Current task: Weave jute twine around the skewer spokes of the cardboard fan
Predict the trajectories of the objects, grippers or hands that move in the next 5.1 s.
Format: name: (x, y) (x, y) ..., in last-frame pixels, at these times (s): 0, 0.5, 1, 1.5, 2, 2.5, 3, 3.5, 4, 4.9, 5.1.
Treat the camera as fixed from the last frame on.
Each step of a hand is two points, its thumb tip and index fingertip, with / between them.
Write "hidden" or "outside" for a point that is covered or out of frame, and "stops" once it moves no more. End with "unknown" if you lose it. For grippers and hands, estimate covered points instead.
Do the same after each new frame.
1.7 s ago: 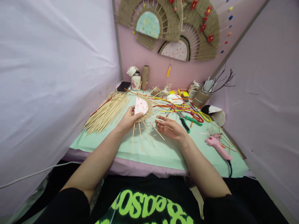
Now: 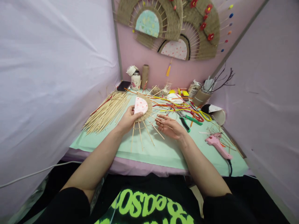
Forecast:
semicircular cardboard fan with skewer spokes: (143, 106) (143, 106) (142, 107) (142, 106) (138, 103) (136, 100) (138, 101) (139, 102) (139, 102) (143, 104) (143, 104)
pink hot glue gun: (217, 144) (217, 144) (217, 144) (217, 144) (217, 144) (217, 144) (217, 142) (222, 138) (224, 124) (183, 129) (179, 129)
left hand: (144, 112)/(140, 106) (144, 112)/(140, 106) (144, 113)/(140, 106) (143, 112)/(139, 105) (138, 108)/(135, 103) (137, 107)/(133, 98) (138, 108)/(135, 99) (140, 109)/(136, 100) (140, 109)/(137, 101) (143, 113)/(139, 103) (143, 114)/(139, 103)
right hand: (161, 121)/(159, 115) (161, 122)/(159, 115) (160, 122)/(158, 115) (162, 118)/(159, 115) (171, 114)/(163, 109) (173, 123)/(167, 123) (216, 143)/(224, 144) (219, 139)/(223, 142) (225, 128)/(214, 128) (184, 135)/(174, 135) (179, 135)/(170, 139)

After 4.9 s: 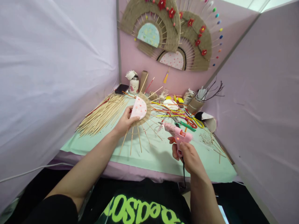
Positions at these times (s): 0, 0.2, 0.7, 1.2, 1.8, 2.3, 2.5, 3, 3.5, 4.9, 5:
pink hot glue gun: (178, 135) (174, 135) (173, 134) (172, 134) (172, 134) (171, 134) (171, 134) (195, 137) (205, 146) (204, 150) (204, 150)
right hand: (179, 141)/(169, 140) (174, 141)/(166, 144) (173, 140)/(165, 140) (173, 139)/(166, 141) (173, 139)/(166, 142) (173, 139)/(166, 143) (173, 139)/(167, 143) (193, 140)/(183, 138) (202, 147)/(208, 150) (158, 124)/(157, 126) (158, 124)/(158, 126)

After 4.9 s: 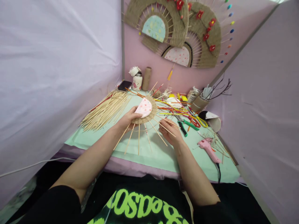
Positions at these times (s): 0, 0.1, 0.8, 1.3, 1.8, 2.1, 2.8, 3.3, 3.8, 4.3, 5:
semicircular cardboard fan with skewer spokes: (145, 109) (145, 109) (143, 107) (139, 105) (141, 106) (141, 106) (141, 106) (141, 106) (141, 106) (141, 106) (139, 104)
strand of jute twine: (159, 123) (159, 123) (159, 119) (161, 113) (155, 116) (155, 116) (155, 116) (155, 116) (155, 115) (156, 114) (183, 117)
left hand: (144, 115)/(144, 108) (143, 115)/(144, 108) (142, 112)/(141, 107) (141, 112)/(137, 104) (142, 113)/(138, 105) (142, 113)/(138, 105) (142, 113)/(138, 106) (142, 113)/(138, 106) (142, 113)/(138, 106) (142, 113)/(138, 106) (139, 110)/(137, 103)
right hand: (161, 122)/(161, 123) (161, 122)/(161, 123) (164, 118)/(162, 118) (163, 114)/(162, 116) (156, 115)/(158, 120) (156, 115)/(158, 121) (157, 115)/(158, 121) (156, 115)/(158, 121) (156, 115)/(159, 121) (157, 114)/(158, 122) (215, 126)/(207, 126)

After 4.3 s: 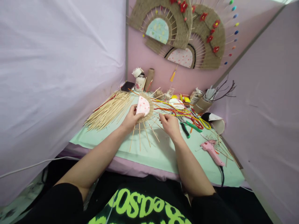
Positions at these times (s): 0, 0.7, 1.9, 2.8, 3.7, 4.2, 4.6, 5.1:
semicircular cardboard fan with skewer spokes: (144, 107) (142, 105) (142, 102) (137, 98) (139, 102) (142, 107) (153, 108) (156, 113)
pink hot glue gun: (212, 151) (212, 151) (211, 148) (246, 136) (201, 115) (177, 112) (183, 114) (178, 114)
strand of jute twine: (159, 115) (186, 119) (168, 121) stops
left hand: (145, 113)/(141, 106) (142, 110)/(140, 103) (141, 108)/(141, 101) (134, 104)/(138, 103) (139, 109)/(144, 102) (139, 108)/(145, 106) (151, 110)/(154, 111) (153, 116)/(157, 116)
right hand: (160, 114)/(161, 122) (219, 128)/(211, 128) (206, 148)/(211, 151) (244, 136)/(233, 134) (192, 121)/(183, 118) (174, 117)/(165, 117) (184, 119)/(176, 116) (181, 119)/(174, 118)

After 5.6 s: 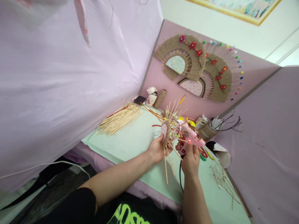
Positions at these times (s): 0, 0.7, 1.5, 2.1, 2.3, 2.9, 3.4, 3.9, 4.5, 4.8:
semicircular cardboard fan with skewer spokes: (166, 132) (166, 132) (166, 132) (166, 132) (166, 132) (157, 123) (157, 125) (158, 128) (157, 127) (154, 126)
pink hot glue gun: (191, 137) (191, 137) (191, 137) (194, 137) (214, 147) (221, 169) (228, 190) stops
strand of jute twine: (174, 141) (174, 141) (174, 141) (174, 141) (174, 141) (174, 141) (165, 142) (170, 140) (171, 139) (172, 138)
right hand: (190, 141)/(183, 139) (189, 142)/(182, 139) (190, 142)/(184, 142) (193, 142)/(186, 140) (209, 148)/(202, 149) unknown

